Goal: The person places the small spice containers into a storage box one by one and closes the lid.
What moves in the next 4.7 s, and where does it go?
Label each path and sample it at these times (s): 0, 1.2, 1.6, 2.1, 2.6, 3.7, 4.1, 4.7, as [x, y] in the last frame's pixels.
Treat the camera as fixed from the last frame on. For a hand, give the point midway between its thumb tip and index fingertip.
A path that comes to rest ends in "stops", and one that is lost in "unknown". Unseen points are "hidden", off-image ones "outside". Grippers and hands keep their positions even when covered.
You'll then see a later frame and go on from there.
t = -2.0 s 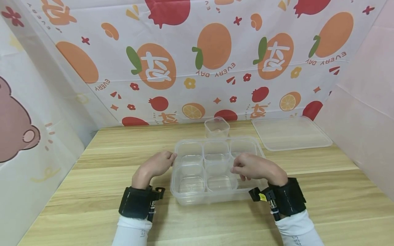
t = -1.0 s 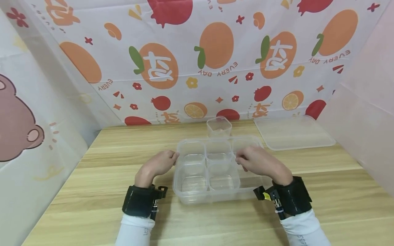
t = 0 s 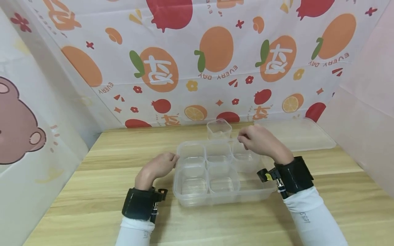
right hand: [229, 142] [227, 126] [226, 126] [226, 124] [225, 123] [224, 129] [223, 131] [224, 132]

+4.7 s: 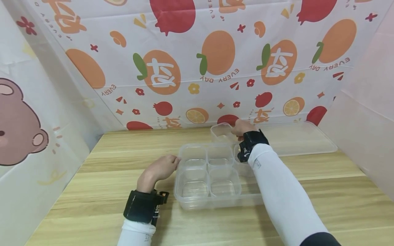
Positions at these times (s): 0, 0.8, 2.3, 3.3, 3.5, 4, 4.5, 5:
small clear square spice container: [223, 134] [224, 135] [222, 123] [224, 123] [225, 123] [227, 126] [230, 128] [232, 131]
right hand: [225, 134] [225, 134] [222, 121] [228, 120] [230, 120] [232, 123] [238, 125] [240, 128]

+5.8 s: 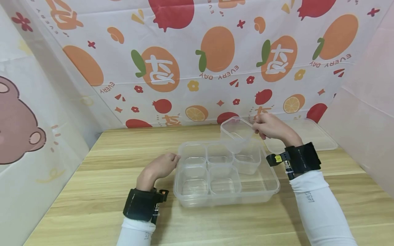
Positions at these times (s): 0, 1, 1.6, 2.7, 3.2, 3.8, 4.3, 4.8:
small clear square spice container: [237, 134] [242, 141] [245, 145] [252, 154] [257, 160] [260, 166] stops
right hand: [244, 130] [250, 136] [254, 140] [261, 146] [263, 151] [263, 155] [260, 154] [256, 152]

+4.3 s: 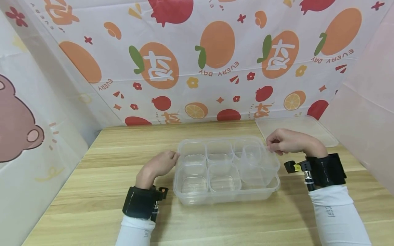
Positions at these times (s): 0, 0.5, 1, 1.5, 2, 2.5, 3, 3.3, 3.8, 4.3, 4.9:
small clear square spice container: [259, 165] [258, 164] [256, 169] [256, 173] stops
right hand: [261, 152] [256, 149] [253, 156] [253, 160] [253, 162] [253, 164] [252, 163] [259, 157] [263, 159] [262, 161] [262, 162]

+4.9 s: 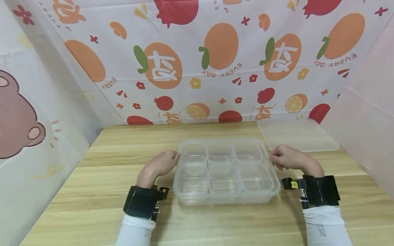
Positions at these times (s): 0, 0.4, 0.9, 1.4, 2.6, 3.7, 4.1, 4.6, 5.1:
right hand: [264, 163] [264, 163] [264, 163] [267, 151] [282, 155] [286, 154] [289, 150] [291, 146] [291, 145]

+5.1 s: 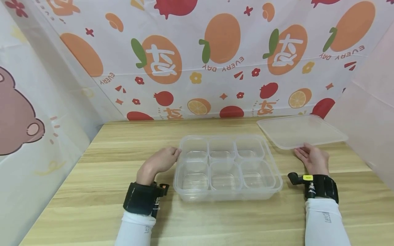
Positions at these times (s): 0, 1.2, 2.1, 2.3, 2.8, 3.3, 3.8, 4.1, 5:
translucent rectangular box lid: [302, 131] [294, 105] [248, 115] [244, 117] [240, 119] [234, 127] [229, 133] [229, 132] [227, 125]
left hand: [170, 153] [171, 153] [172, 153] [172, 152] [170, 141] [171, 136] [169, 142] [170, 143] [170, 148]
right hand: [294, 142] [289, 125] [260, 138] [255, 140] [250, 144] [242, 150] [236, 156] [236, 154] [260, 119]

